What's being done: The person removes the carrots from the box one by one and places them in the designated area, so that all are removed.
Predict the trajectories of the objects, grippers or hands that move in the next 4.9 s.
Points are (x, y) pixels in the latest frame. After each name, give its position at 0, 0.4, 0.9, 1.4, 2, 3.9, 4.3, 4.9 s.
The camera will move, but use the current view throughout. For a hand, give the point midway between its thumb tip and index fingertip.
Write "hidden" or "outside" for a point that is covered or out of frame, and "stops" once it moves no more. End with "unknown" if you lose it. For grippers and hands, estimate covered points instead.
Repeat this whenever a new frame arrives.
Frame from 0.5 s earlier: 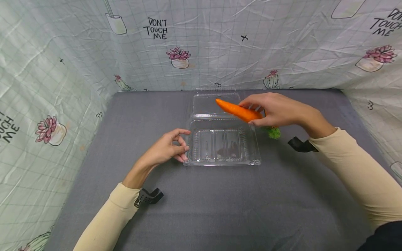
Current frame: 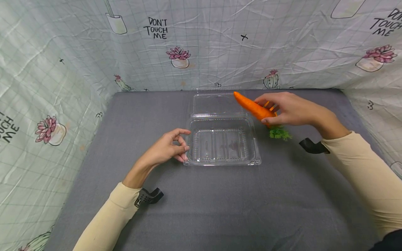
orange carrot with green leaves: (258, 111) (269, 107) (280, 106) (289, 108) (295, 109) (301, 117) stops
right hand: (257, 113) (269, 109) (280, 107) (289, 107) (294, 108) (297, 113) stops

